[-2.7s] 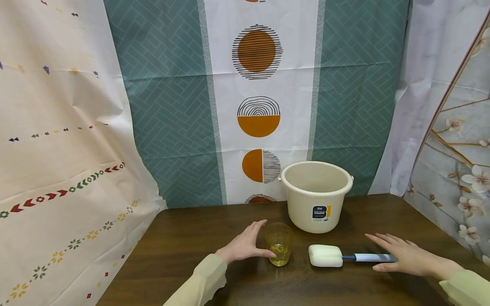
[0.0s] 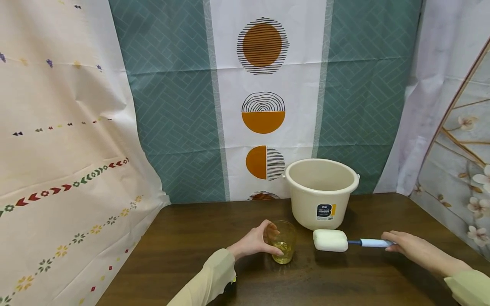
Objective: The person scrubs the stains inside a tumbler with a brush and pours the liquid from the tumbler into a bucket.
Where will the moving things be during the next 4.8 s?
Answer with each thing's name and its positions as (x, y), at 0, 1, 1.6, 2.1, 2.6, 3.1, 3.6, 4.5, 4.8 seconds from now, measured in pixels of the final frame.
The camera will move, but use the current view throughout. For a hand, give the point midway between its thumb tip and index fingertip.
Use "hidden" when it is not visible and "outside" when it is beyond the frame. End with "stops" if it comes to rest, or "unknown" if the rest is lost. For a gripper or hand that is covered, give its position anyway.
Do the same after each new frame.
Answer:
sponge brush with blue handle: (365, 243) (351, 216) (339, 208) (327, 205) (321, 204) (314, 206) (308, 209) (298, 214) (296, 216)
right hand: (384, 250) (371, 216) (359, 203) (348, 197) (341, 191) (331, 192) (323, 195) (306, 197) (302, 199)

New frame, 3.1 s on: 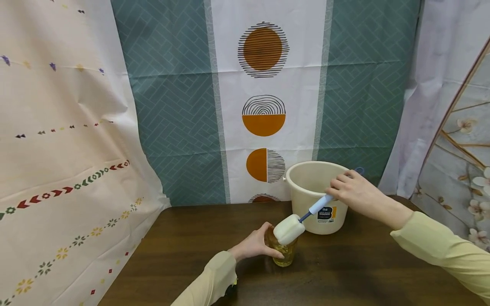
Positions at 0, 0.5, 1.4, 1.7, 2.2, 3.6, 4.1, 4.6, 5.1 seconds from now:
sponge brush with blue handle: (315, 208) (309, 211) (299, 216) (297, 218) (294, 218) (293, 217) (296, 215) stops
right hand: (331, 194) (323, 197) (306, 199) (303, 201) (298, 201) (296, 200) (301, 198) stops

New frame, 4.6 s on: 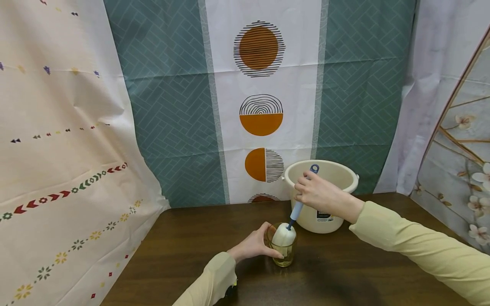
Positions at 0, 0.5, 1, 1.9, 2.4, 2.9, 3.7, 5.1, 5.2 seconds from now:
sponge brush with blue handle: (296, 213) (297, 214) (296, 215) (295, 210) (298, 209) (299, 209) (301, 211) (303, 205) (303, 205)
right hand: (301, 197) (302, 197) (302, 197) (301, 193) (305, 191) (307, 192) (309, 193) (313, 190) (313, 190)

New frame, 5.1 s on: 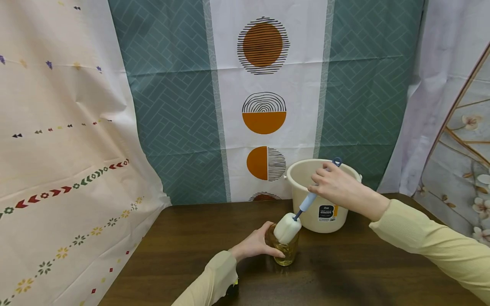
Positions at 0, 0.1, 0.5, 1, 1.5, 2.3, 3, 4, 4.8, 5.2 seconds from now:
sponge brush with blue handle: (305, 205) (306, 205) (307, 206) (306, 210) (301, 208) (303, 204) (304, 206) (298, 216) stops
right hand: (316, 189) (316, 189) (317, 190) (314, 193) (311, 191) (313, 190) (312, 190) (304, 200) stops

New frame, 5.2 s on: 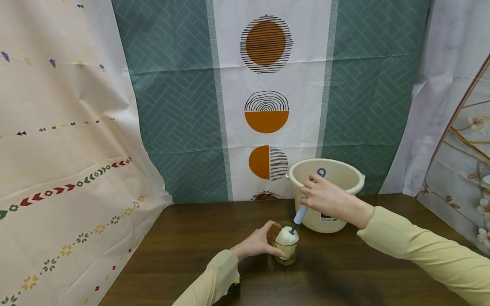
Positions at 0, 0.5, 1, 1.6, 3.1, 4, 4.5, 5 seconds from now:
sponge brush with blue handle: (299, 217) (299, 214) (301, 210) (303, 211) (301, 207) (305, 206) stops
right hand: (305, 201) (307, 197) (308, 195) (310, 196) (309, 190) (313, 191) stops

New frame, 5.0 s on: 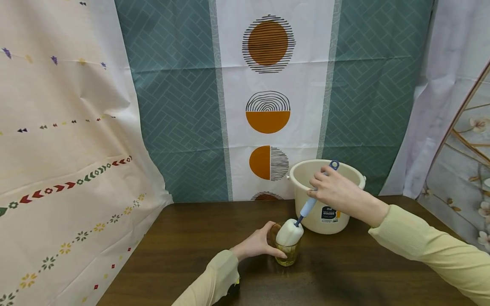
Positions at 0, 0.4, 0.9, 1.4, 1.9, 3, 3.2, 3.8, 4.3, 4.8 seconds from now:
sponge brush with blue handle: (306, 210) (303, 213) (300, 212) (301, 208) (303, 208) (306, 211) (306, 211) (301, 212) (299, 216) (299, 219)
right hand: (314, 194) (312, 197) (311, 194) (310, 192) (311, 193) (315, 195) (314, 196) (310, 196) (306, 200) (303, 202)

